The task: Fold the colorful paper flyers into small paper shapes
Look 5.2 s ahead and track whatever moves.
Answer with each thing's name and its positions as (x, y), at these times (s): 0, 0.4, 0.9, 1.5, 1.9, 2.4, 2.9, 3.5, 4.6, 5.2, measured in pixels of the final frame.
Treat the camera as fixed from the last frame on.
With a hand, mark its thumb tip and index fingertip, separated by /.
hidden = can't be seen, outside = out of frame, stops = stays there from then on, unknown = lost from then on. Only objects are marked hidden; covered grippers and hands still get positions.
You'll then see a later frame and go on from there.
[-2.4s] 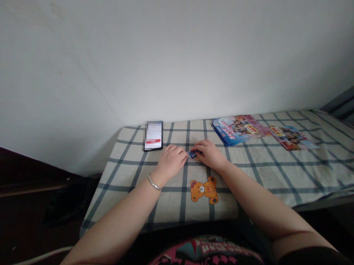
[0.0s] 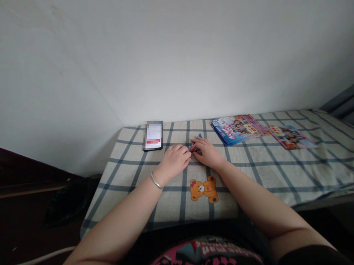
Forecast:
left hand: (189, 159)/(189, 158) (187, 158)/(185, 157) (187, 161)/(190, 158) (188, 159)/(191, 158) (188, 159)/(191, 157) (188, 160)/(190, 159) (189, 160)/(192, 157) (188, 160)/(188, 158) (188, 160)/(192, 155) (188, 159)/(189, 150)
right hand: (195, 153)/(192, 152) (194, 153)/(191, 152) (196, 152)/(193, 151) (197, 152)/(193, 150) (196, 152)/(194, 149) (193, 152)/(193, 148) (197, 151)/(194, 148) (198, 150)/(194, 145) (197, 150)/(193, 144) (199, 147)/(196, 138)

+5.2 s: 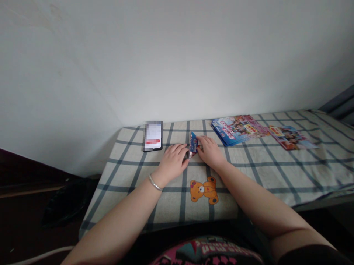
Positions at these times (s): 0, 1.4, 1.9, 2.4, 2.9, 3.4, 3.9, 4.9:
small folded colorful paper flyer: (192, 146) (189, 149) (187, 149) (186, 150) (189, 150) (190, 153) stops
left hand: (188, 160)/(189, 150) (188, 155)/(185, 137) (186, 154)/(187, 142) (185, 152)/(183, 139) (184, 152)/(184, 137) (182, 153)/(190, 142) (181, 156)/(194, 149) (183, 161)/(195, 156)
right hand: (198, 147)/(196, 138) (192, 152)/(187, 139) (191, 154)/(186, 141) (190, 155)/(185, 143) (196, 150)/(188, 143) (198, 147)/(191, 146) (200, 149)/(193, 148) (199, 150)/(194, 149)

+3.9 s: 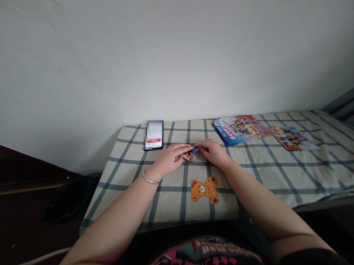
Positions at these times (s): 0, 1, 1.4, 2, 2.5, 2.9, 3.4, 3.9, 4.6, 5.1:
left hand: (182, 155)/(194, 149) (183, 160)/(195, 156) (189, 161)/(196, 155) (189, 158)/(191, 148) (190, 157)/(190, 147) (189, 157)/(188, 144) (189, 157)/(188, 145) (188, 157)/(187, 145) (187, 153)/(188, 142) (186, 157)/(185, 145)
right hand: (200, 149)/(193, 148) (200, 149)/(194, 148) (201, 148)/(195, 146) (198, 149)/(193, 148) (195, 153)/(191, 150) (194, 151)/(188, 146) (197, 152)/(195, 151) (199, 153)/(199, 155) (193, 156)/(189, 153) (192, 157)/(189, 153)

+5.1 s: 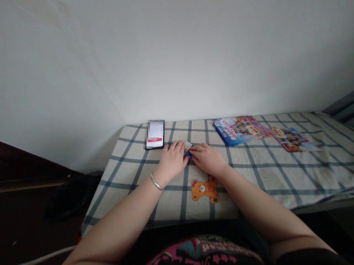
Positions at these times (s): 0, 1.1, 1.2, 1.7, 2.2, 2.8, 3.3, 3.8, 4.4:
left hand: (187, 156)/(186, 145) (189, 161)/(187, 152) (191, 163)/(189, 152) (190, 159)/(191, 149) (190, 156)/(187, 155) (188, 157)/(189, 154) (188, 157)/(189, 154) (187, 157)/(189, 154) (190, 160)/(191, 154)
right hand: (193, 157)/(190, 153) (193, 158)/(191, 152) (193, 157)/(192, 152) (194, 156)/(194, 149) (196, 152)/(195, 152) (197, 150)/(198, 151) (199, 150)/(199, 152) (198, 150)/(195, 149) (197, 153)/(195, 152)

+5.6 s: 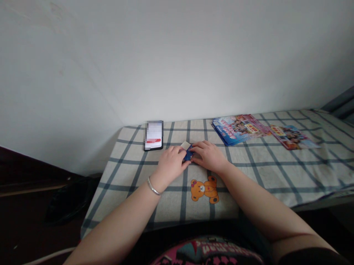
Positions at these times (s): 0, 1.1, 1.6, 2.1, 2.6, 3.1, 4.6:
left hand: (188, 162)/(186, 154) (191, 162)/(188, 159) (190, 161)/(186, 159) (190, 160)/(186, 160) (188, 161)/(185, 162) (188, 157)/(187, 159) (186, 153)/(185, 148)
right hand: (192, 159)/(190, 151) (194, 157)/(190, 155) (195, 156)/(194, 157) (195, 157)/(193, 157) (196, 157)/(195, 159) (197, 156)/(197, 157) (194, 150)/(194, 150)

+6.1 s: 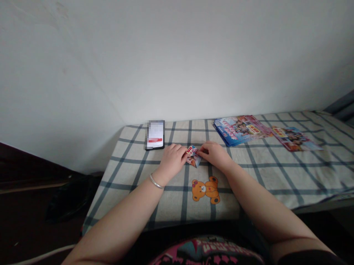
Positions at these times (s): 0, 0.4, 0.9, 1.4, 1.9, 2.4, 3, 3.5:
small folded colorful paper flyer: (193, 156) (193, 155) (193, 156) (193, 156) (195, 158) (196, 158) (191, 150) (190, 147)
left hand: (188, 154)/(187, 154) (188, 154)/(185, 156) (187, 154)/(186, 156) (187, 153)/(188, 151) (191, 156)/(190, 154) (191, 157)/(194, 155) (188, 156)/(192, 152) (188, 158)/(190, 149)
right hand: (198, 152)/(201, 155) (203, 152)/(203, 153) (201, 152)/(203, 154) (201, 150)/(203, 151) (199, 148)/(200, 151) (196, 147)/(199, 149) (197, 150)/(194, 149) (196, 151)/(190, 147)

